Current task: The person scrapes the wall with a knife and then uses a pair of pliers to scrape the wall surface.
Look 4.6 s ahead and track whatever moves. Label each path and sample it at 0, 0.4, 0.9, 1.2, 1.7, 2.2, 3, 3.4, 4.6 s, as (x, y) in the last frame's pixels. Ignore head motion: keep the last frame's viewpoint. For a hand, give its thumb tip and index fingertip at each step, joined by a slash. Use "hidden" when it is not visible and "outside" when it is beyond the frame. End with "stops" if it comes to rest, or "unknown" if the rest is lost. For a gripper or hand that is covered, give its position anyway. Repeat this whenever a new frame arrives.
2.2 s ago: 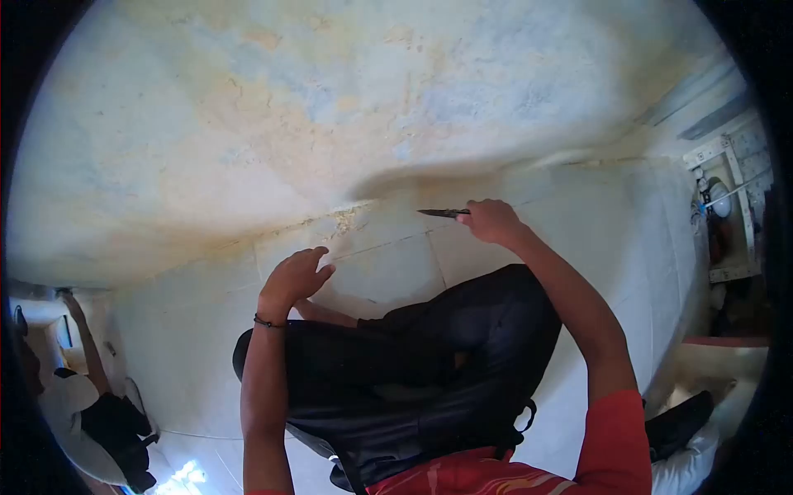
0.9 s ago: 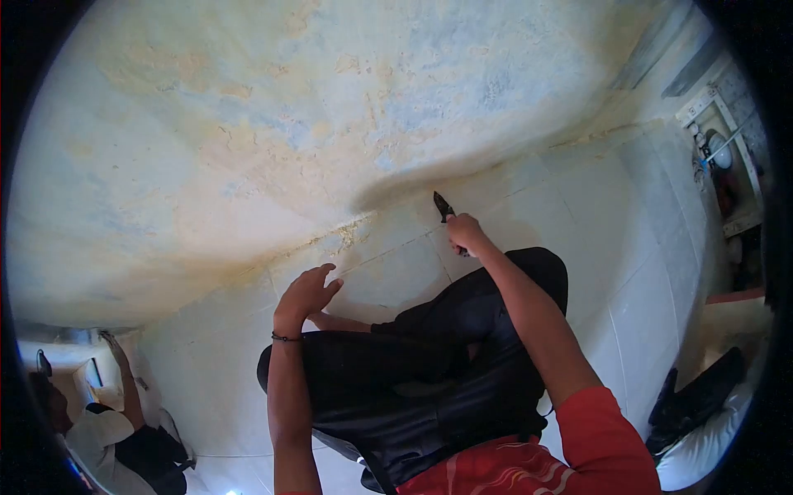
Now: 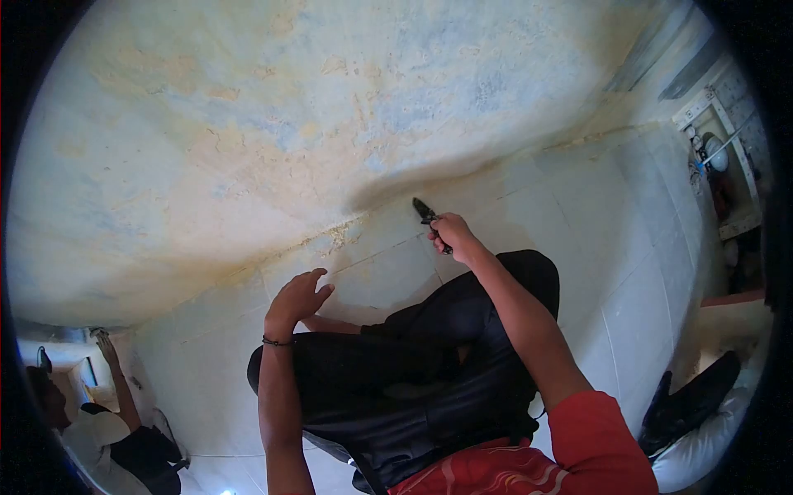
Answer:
black folding knife: (430, 218) (437, 215) (436, 216) (431, 217) (438, 213) (408, 235) (503, 193) (504, 192) (485, 195)
right hand: (435, 226)/(432, 226) (437, 220)/(440, 217) (438, 220)/(441, 209) (432, 222)/(434, 214) (437, 220)/(441, 212) (416, 240)/(414, 232) (507, 195)/(507, 205) (501, 195)/(506, 204) (484, 205)/(487, 210)

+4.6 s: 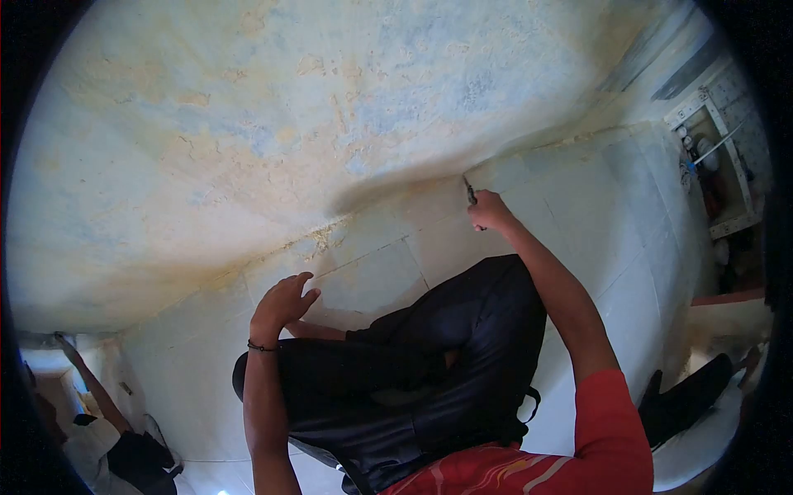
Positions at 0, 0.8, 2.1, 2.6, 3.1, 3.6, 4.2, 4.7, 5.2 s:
black folding knife: (472, 197) (467, 199) (467, 196) (461, 198) (455, 198) (455, 199) (450, 201) stops
right hand: (471, 207)/(474, 212) (473, 209)/(474, 205) (475, 207)/(469, 193) (470, 215)/(469, 205) (465, 209)/(463, 202) (467, 209)/(466, 202) (462, 215)/(461, 206) (463, 213)/(463, 205) (455, 217)/(456, 216)

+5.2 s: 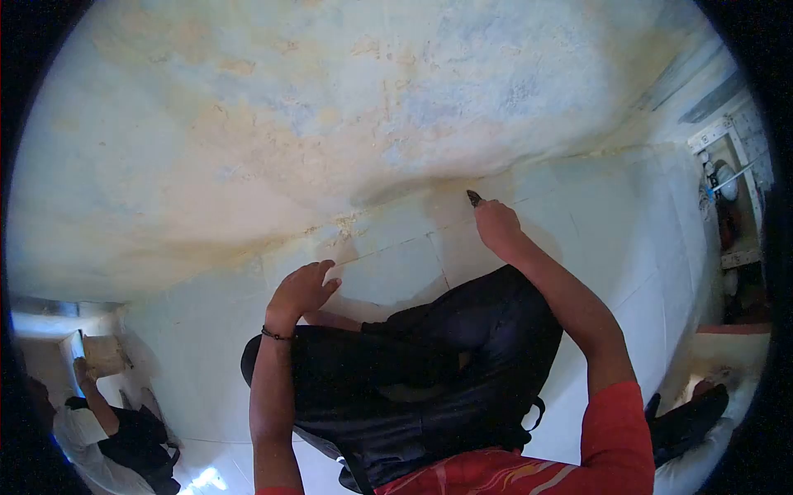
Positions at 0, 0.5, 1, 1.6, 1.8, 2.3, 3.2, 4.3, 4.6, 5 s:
black folding knife: (477, 202) (490, 204) (487, 202) (491, 200) (495, 201) (522, 197) (546, 200) (535, 196) (522, 197) (522, 195)
right hand: (484, 219)/(484, 218) (495, 215)/(495, 217) (497, 215)/(494, 201) (498, 210)/(498, 207) (502, 210)/(501, 207) (524, 196)/(528, 195) (544, 203)/(539, 205) (533, 201)/(530, 205) (525, 202)/(525, 207) (529, 199)/(526, 197)

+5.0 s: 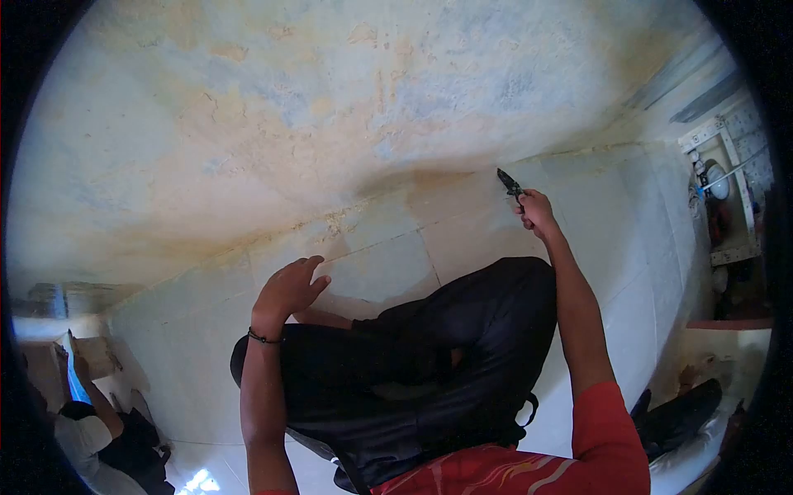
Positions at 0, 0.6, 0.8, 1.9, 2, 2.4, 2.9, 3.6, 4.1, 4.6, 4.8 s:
black folding knife: (514, 191) (462, 201) (398, 223) (352, 258) (348, 270) (351, 258) (356, 252) (355, 245) (359, 233) (355, 236) (340, 260)
left hand: (326, 278)/(319, 260) (326, 276)/(319, 258) (325, 276)/(318, 259) (305, 275)/(302, 259) (308, 276)/(303, 261) (314, 275)/(307, 258) stops
right hand: (521, 195)/(517, 193) (465, 212)/(466, 211) (407, 232)/(407, 218) (360, 269)/(374, 257) (356, 280)/(369, 264) (363, 266)/(377, 260) (369, 256)/(381, 255) (367, 260)/(364, 239) (372, 253)/(366, 234) (374, 256)/(368, 235) (363, 275)/(351, 256)

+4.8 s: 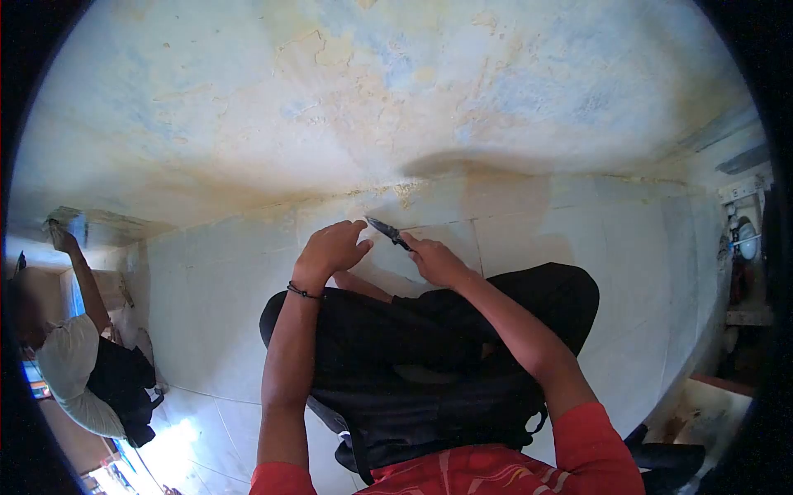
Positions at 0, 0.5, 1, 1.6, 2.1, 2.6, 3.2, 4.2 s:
black folding knife: (393, 234) (396, 233) (402, 227) (418, 212) (423, 210) (421, 210) (421, 209) (405, 234)
right hand: (413, 253)/(404, 233) (416, 251)/(409, 230) (421, 243)/(413, 221) (431, 235)/(426, 212) (438, 231)/(434, 209) (438, 233)/(434, 212) (437, 233)/(433, 213) (422, 249)/(414, 225)

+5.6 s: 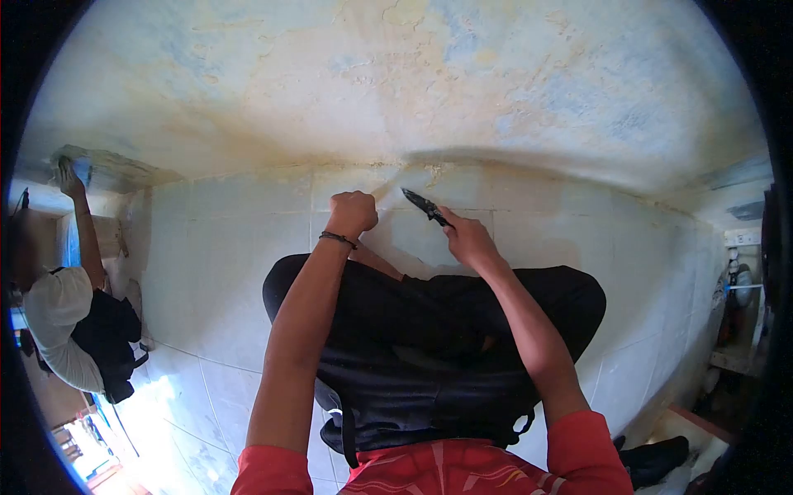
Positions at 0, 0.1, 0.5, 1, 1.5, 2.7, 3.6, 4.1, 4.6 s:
black folding knife: (430, 209) (438, 201) (429, 209) (431, 206) (428, 208) (433, 206) (424, 219) (429, 216) (446, 202)

